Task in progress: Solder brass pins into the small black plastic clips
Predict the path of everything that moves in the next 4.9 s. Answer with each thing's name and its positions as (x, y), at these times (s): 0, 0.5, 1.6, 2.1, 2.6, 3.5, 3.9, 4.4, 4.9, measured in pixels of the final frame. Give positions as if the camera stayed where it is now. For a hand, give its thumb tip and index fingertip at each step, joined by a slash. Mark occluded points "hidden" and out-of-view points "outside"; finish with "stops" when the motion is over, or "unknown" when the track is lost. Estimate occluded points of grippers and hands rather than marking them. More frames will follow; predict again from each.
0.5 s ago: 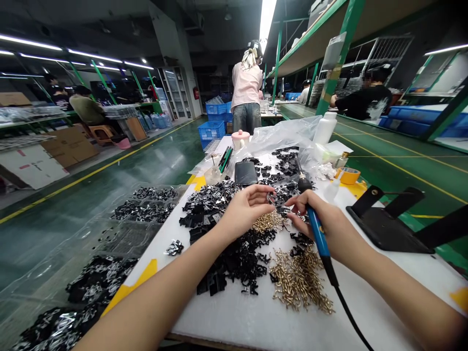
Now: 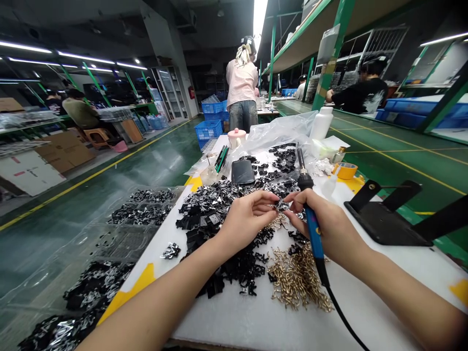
blue soldering iron: (310, 213) (306, 215) (306, 217) (307, 217) (307, 217) (304, 218) (301, 221) (306, 220) (306, 221)
right hand: (291, 214)/(298, 214) (292, 215)/(297, 215) (291, 216)/(295, 216) (292, 216)/(295, 216) (291, 217)/(295, 216) (288, 218)/(292, 216) (291, 219)/(290, 221) (294, 220)/(295, 225) (292, 220)/(294, 227)

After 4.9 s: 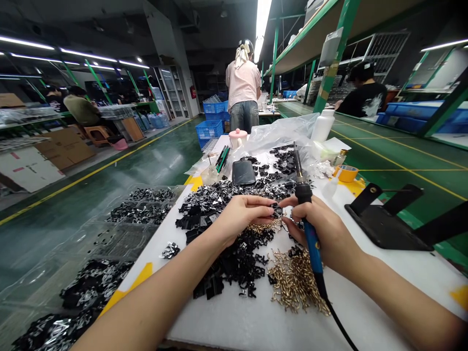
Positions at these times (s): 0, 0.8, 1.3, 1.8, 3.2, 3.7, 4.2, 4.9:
blue soldering iron: (308, 223) (306, 228) (304, 226) (314, 213) (331, 219) (339, 212) stops
small black plastic clip: (278, 211) (275, 209) (279, 209) (281, 209) (252, 191) (253, 191) (254, 194) (256, 195)
left hand: (277, 212)/(279, 205) (274, 211)/(276, 205) (277, 219)/(279, 204) (281, 215)/(283, 198) (257, 196)/(251, 189) (257, 195)/(245, 190) (257, 199)/(251, 193) (258, 201)/(251, 197)
right hand: (293, 221)/(296, 229) (292, 225)/(294, 234) (291, 222)/(289, 227) (291, 221)/(304, 221) (306, 212)/(296, 218) (313, 204)/(304, 209) stops

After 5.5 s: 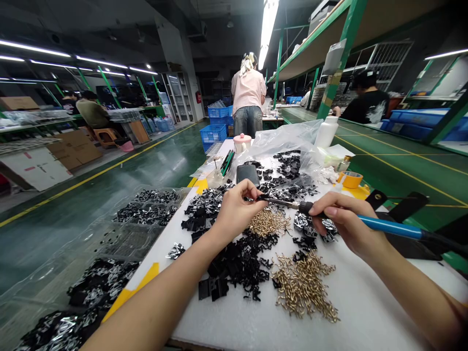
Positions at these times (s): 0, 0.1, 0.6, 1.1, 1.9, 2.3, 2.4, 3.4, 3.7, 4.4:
blue soldering iron: (347, 217) (366, 214) (326, 208) (336, 203) (311, 225) (306, 229) (305, 231) (303, 230) (307, 229) (316, 233)
small black plastic clip: (263, 197) (261, 196) (290, 213) hidden hidden hidden hidden hidden hidden hidden
small black plastic clip: hidden hidden hidden hidden (234, 189) hidden hidden hidden (285, 223) (277, 220)
left hand: (264, 203)/(254, 200) (263, 202)/(255, 199) (279, 220)/(287, 220) (250, 182)/(250, 187) (238, 193)/(237, 191) (234, 197)/(239, 195) (236, 195)/(240, 192) (289, 226)/(288, 218) (264, 212)/(261, 211) (276, 221)/(281, 215)
right hand: (326, 208)/(317, 213) (336, 202)/(326, 205) (300, 209)/(314, 212) (314, 210)/(323, 204) (301, 224)/(303, 227) (299, 231)/(299, 234) (296, 231)/(298, 235) (281, 232)/(292, 231) (287, 230)/(296, 232) (292, 232)/(303, 235)

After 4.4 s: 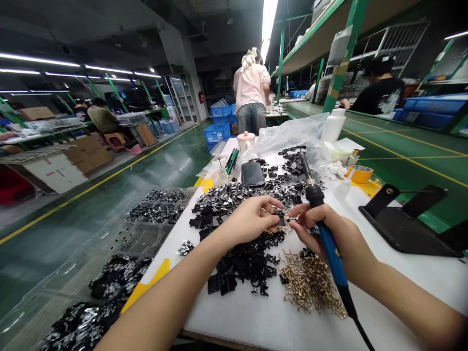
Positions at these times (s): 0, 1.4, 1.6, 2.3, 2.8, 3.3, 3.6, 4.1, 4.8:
blue soldering iron: (322, 228) (331, 223) (332, 225) (330, 227) (322, 229) (328, 225) (328, 223) (325, 224) (321, 223)
small black plastic clip: (282, 216) (293, 208) (294, 207) (294, 207) (293, 212) (295, 206) (294, 206) (293, 208) (294, 211)
left hand: (282, 218)/(287, 211) (300, 221)/(296, 204) (301, 221)/(296, 203) (299, 218)/(294, 203) (299, 215)/(283, 206) (297, 213)/(282, 203) (296, 213)/(282, 205) (296, 216)/(283, 208) (295, 218)/(282, 211)
right hand: (297, 228)/(309, 231) (304, 220)/(313, 220) (306, 220)/(312, 221) (309, 223)/(308, 223) (303, 226)/(302, 227) (306, 221)/(309, 221) (305, 220)/(310, 219) (309, 222)/(308, 227) (307, 222)/(304, 224)

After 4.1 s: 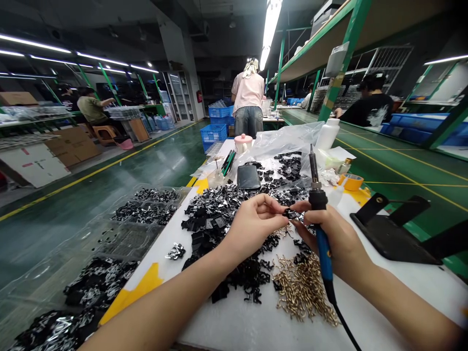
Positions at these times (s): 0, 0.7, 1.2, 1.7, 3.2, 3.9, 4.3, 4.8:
blue soldering iron: (321, 231) (317, 230) (314, 235) (333, 219) (328, 216) (354, 212) (361, 226) (353, 224)
small black plastic clip: (290, 214) (291, 216) (289, 218) (292, 213) (292, 211) (269, 199) (264, 198) (264, 198)
left hand: (293, 221)/(281, 214) (293, 224)/(280, 216) (294, 222)/(268, 214) (293, 220)/(273, 229) (289, 221)/(285, 210) (271, 205)/(262, 197) (265, 202)/(255, 194) (266, 202)/(254, 195)
right hand: (305, 228)/(304, 233) (303, 228)/(301, 230) (300, 231)/(296, 231) (303, 220)/(320, 220) (301, 219)/(314, 218) (338, 203)/(322, 199) (332, 213)/(322, 220) (330, 213)/(320, 220)

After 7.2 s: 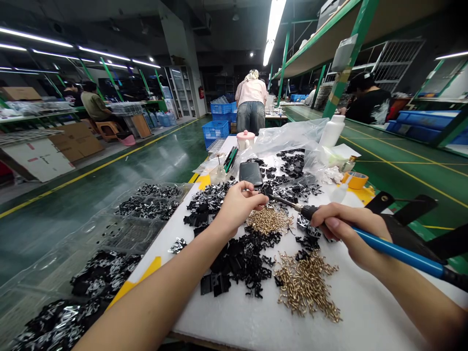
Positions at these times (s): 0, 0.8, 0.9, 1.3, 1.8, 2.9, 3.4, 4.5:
blue soldering iron: (351, 230) (351, 235) (350, 235) (345, 238) (333, 248) (309, 211) (294, 212) (315, 207)
small black plastic clip: (265, 195) (264, 195) (264, 195) (264, 194) (264, 191) (278, 182) (278, 188) hidden
left hand: (269, 199)/(255, 193) (266, 196)/(252, 192) (266, 196)/(252, 193) (268, 195)/(254, 194) (268, 196)/(255, 198) (276, 184)/(277, 178) (283, 196)/(282, 181) (295, 223)/(287, 206)
right hand: (325, 219)/(315, 230) (324, 224)/(313, 234) (324, 224)/(313, 234) (321, 226)/(309, 235) (313, 236)/(301, 242) (304, 205)/(299, 206) (296, 203)/(283, 204) (293, 207)/(303, 207)

